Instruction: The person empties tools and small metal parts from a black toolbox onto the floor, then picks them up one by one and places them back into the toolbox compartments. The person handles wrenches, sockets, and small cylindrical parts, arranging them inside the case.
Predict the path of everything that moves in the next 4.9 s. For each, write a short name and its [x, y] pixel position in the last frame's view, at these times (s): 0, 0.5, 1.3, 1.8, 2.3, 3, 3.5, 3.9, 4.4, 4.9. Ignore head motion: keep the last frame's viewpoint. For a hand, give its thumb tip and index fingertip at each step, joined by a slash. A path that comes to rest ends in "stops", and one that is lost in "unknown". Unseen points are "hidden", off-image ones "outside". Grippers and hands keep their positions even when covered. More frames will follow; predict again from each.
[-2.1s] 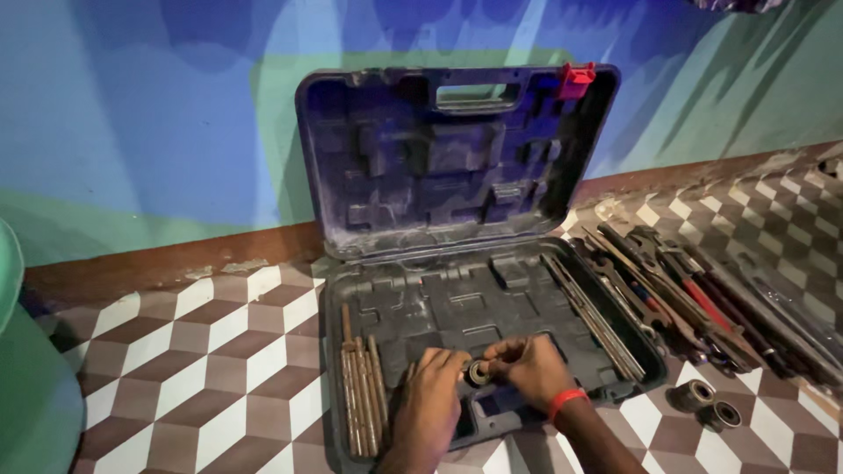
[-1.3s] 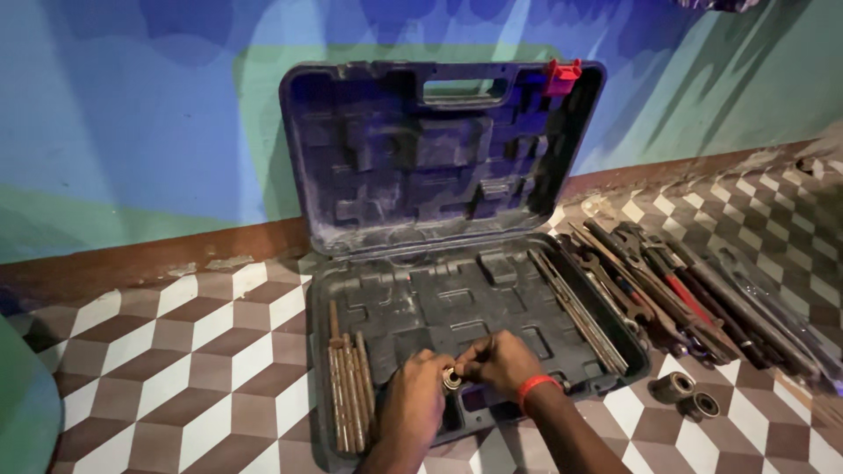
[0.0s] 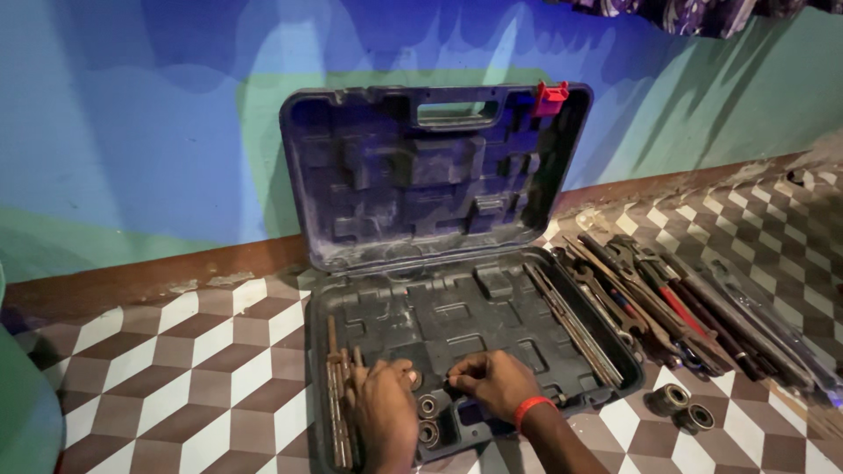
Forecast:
shiny steel ball bearing: [414, 379] [420, 387] [396, 412] stops
stack of ball bearings: [698, 417] [698, 417] [698, 417] [698, 417] [694, 414] [694, 416] [697, 414] [713, 415] [665, 381] [459, 343]
left hand: [407, 374]/[407, 363] [412, 380]/[415, 369] [502, 404]/[493, 363] [574, 368]/[544, 332] [580, 372]/[555, 346] [579, 372]/[553, 347] [580, 373]/[554, 354] [579, 366]/[555, 352] [373, 381]/[362, 358] [365, 388]/[363, 358]
right hand: [453, 382]/[454, 377] [456, 383]/[458, 377] [551, 397]/[544, 381] [672, 425]/[719, 400] [679, 420]/[698, 398] [678, 422]/[697, 401] [680, 418]/[698, 399] [701, 426]/[718, 406] [646, 395]/[664, 364] [448, 358]/[464, 326]

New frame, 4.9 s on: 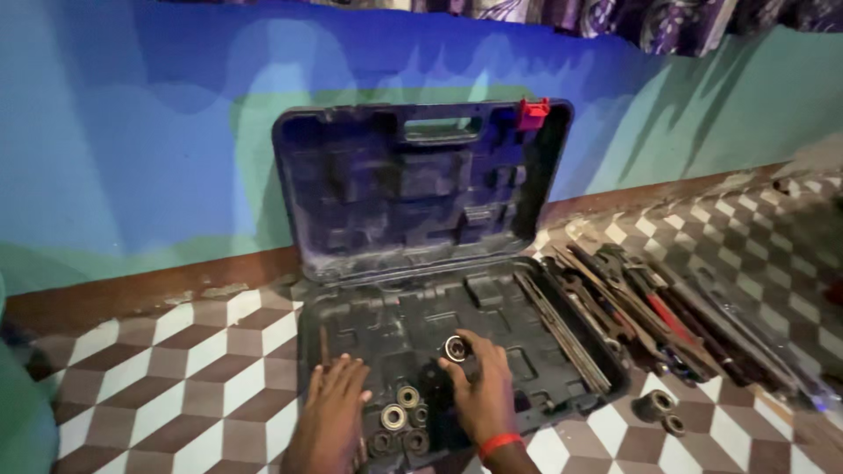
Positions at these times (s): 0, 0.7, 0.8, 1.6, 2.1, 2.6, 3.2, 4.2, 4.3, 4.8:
shiny steel ball bearing: [393, 417] hidden hidden [374, 421] stops
stack of ball bearings: [457, 349] [387, 389] [385, 394] [404, 370] [396, 389] [403, 382] [453, 365] [438, 386] [436, 382] [407, 371]
left hand: [367, 394]/[365, 364] [361, 396]/[365, 364] [359, 395]/[362, 365] [377, 407]/[372, 395] [375, 408]/[366, 406] [372, 410]/[371, 405] [378, 405]/[381, 381] [363, 408]/[378, 375] [364, 407]/[379, 374] [362, 416]/[378, 373]
right hand: [447, 363]/[463, 332] [381, 411]/[383, 369] [377, 422]/[375, 378] [389, 386]/[400, 358] [391, 406]/[392, 377] [394, 402]/[398, 368] [427, 366]/[439, 340] [428, 410]/[434, 376] [421, 402]/[432, 369] [398, 386]/[406, 357]

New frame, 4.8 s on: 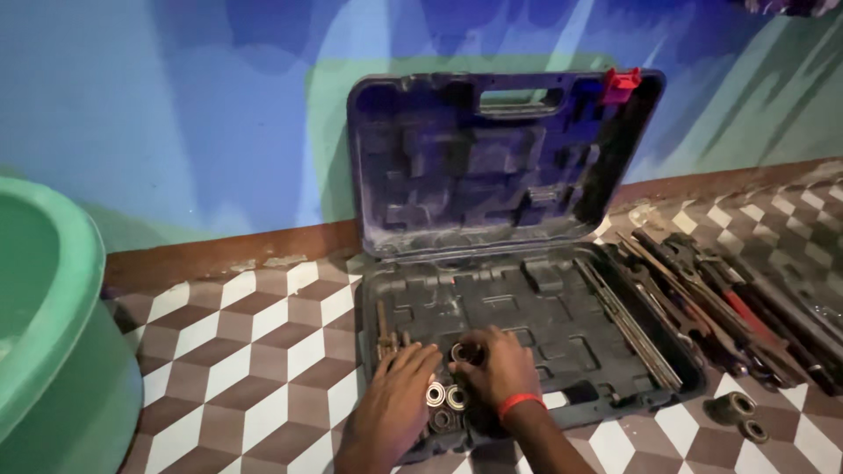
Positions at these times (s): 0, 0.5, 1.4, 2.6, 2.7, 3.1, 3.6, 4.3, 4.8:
short stack of ball bearings: [753, 431] [753, 431] [753, 431] [753, 431] [758, 432] [762, 436] [755, 438] [769, 437] [769, 458]
left hand: [421, 394]/[438, 353] [419, 392]/[435, 355] [432, 374]/[433, 348] [645, 427]/[623, 380] [640, 432]/[623, 389] [641, 433]/[618, 401] [640, 431]/[617, 400] [641, 432]/[618, 397] [639, 422]/[614, 384]
right hand: [457, 367]/[464, 339] [457, 365]/[456, 349] [511, 383]/[516, 360] [735, 440]/[768, 422] [736, 438]/[763, 422] [741, 438]/[758, 422] [726, 433]/[754, 430] [749, 433]/[768, 430] [744, 443]/[766, 436]

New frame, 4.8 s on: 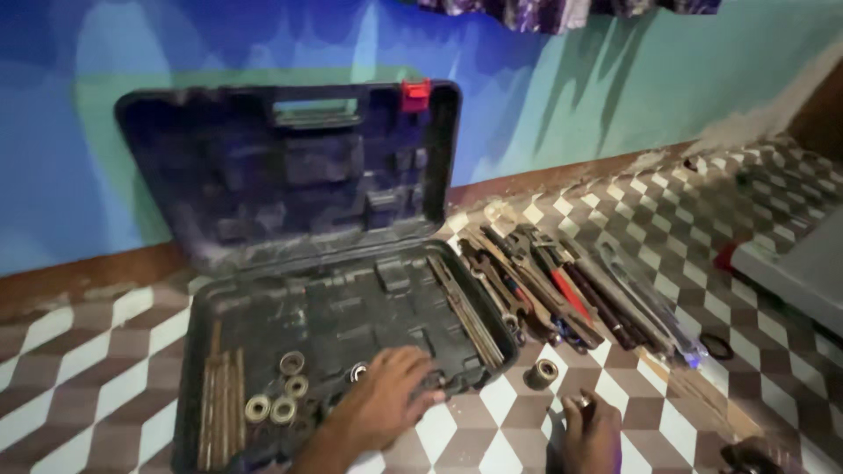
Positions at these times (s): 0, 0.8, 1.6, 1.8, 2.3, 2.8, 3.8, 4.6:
short stack of ball bearings: [582, 406] hidden [339, 346] [338, 349] [336, 355] [322, 367] [313, 377] [314, 378]
left hand: [439, 397]/[428, 366] [239, 394]/[230, 371] [234, 411]/[229, 366] [236, 411]/[233, 365] [229, 413]/[237, 364] [230, 405]/[235, 365] [229, 399]/[233, 365] [233, 397]/[238, 366]
right hand: [565, 397]/[583, 387] [448, 352]/[461, 341] [312, 356]/[326, 331] [318, 354]/[329, 328] [317, 367]/[328, 341] [312, 387]/[315, 356] [314, 375]/[319, 362] [320, 375]/[321, 366]

